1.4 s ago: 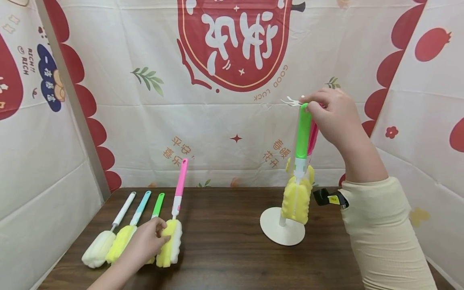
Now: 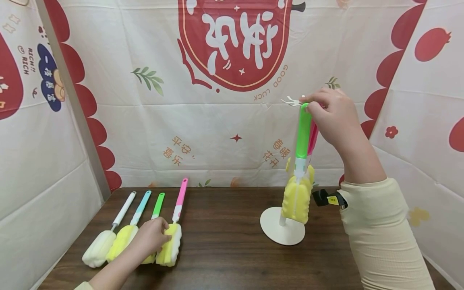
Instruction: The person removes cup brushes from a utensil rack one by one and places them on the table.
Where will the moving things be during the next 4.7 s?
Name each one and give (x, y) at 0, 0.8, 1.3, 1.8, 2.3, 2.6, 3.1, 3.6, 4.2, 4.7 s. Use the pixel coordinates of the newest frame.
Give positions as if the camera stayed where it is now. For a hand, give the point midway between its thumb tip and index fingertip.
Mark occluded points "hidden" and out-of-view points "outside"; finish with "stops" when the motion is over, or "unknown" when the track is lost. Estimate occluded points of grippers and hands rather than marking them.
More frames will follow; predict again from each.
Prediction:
left hand: (177, 235) (175, 237) (175, 237) (176, 233) (179, 230) (185, 227) (200, 225) (219, 224) (231, 221) (238, 221)

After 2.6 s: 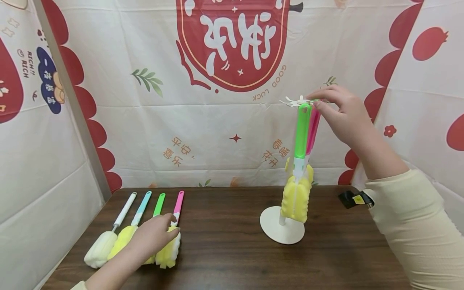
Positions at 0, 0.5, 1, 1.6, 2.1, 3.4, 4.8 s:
green-handled yellow sponge brush: (299, 165) (299, 165) (299, 165) (299, 165) (296, 164) (275, 156) (275, 155)
pink-handled yellow and white sponge brush: (307, 158) (307, 158) (307, 158) (307, 158) (305, 160) (286, 158) (287, 158)
left hand: (185, 228) (200, 225) (219, 224) (230, 221) (237, 221) (249, 200) (268, 193)
right hand: (318, 99) (318, 100) (313, 103) (312, 104) (313, 105) (299, 105) (302, 106)

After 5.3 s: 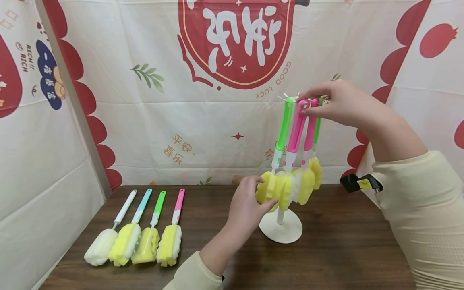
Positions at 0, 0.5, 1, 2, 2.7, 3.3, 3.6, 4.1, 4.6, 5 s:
green-handled yellow sponge brush: (278, 155) (277, 156) (277, 157) (277, 157) (275, 156) (265, 157) (260, 160) (251, 164) (240, 169) (231, 173)
left hand: (277, 192) (273, 192) (268, 193) (270, 190) (270, 191) (263, 193) (258, 195) (249, 199) (239, 205) (233, 209)

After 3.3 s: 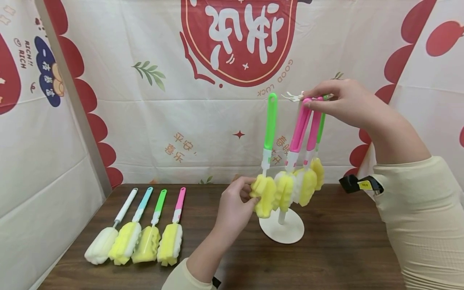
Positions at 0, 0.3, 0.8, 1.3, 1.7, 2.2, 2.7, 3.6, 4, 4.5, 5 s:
green-handled yellow sponge brush: (268, 155) (263, 158) (254, 162) (243, 167) (234, 171) (229, 176) (223, 182) (208, 196) (205, 200) (202, 206) (199, 211)
left hand: (265, 191) (261, 193) (252, 197) (242, 203) (236, 207) (231, 211) (224, 215) (212, 222) (210, 225) (206, 229) (203, 232)

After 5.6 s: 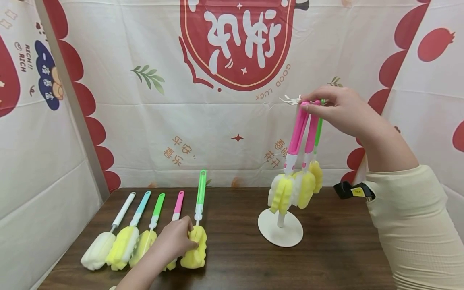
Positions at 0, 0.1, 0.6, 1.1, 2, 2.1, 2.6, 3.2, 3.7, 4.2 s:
green-handled yellow sponge brush: (198, 219) (198, 220) (198, 222) (197, 224) (197, 230) stops
left hand: (203, 240) (202, 241) (201, 242) (200, 243) (202, 244) (202, 244) (202, 241) (205, 237) (204, 235) (205, 231)
right hand: (309, 105) (309, 105) (309, 106) (309, 106) (309, 106) (309, 106) (309, 106) (308, 105) (307, 104) (317, 94)

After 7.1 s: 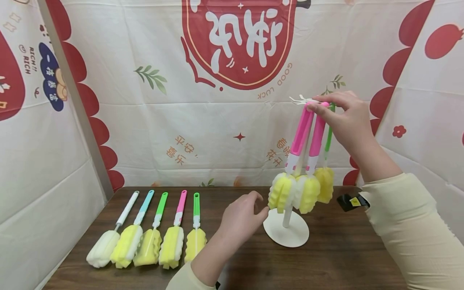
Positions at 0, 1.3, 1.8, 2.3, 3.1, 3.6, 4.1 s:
left hand: (271, 205) (282, 190) (283, 188) (282, 188) (282, 190) (280, 191) (279, 195)

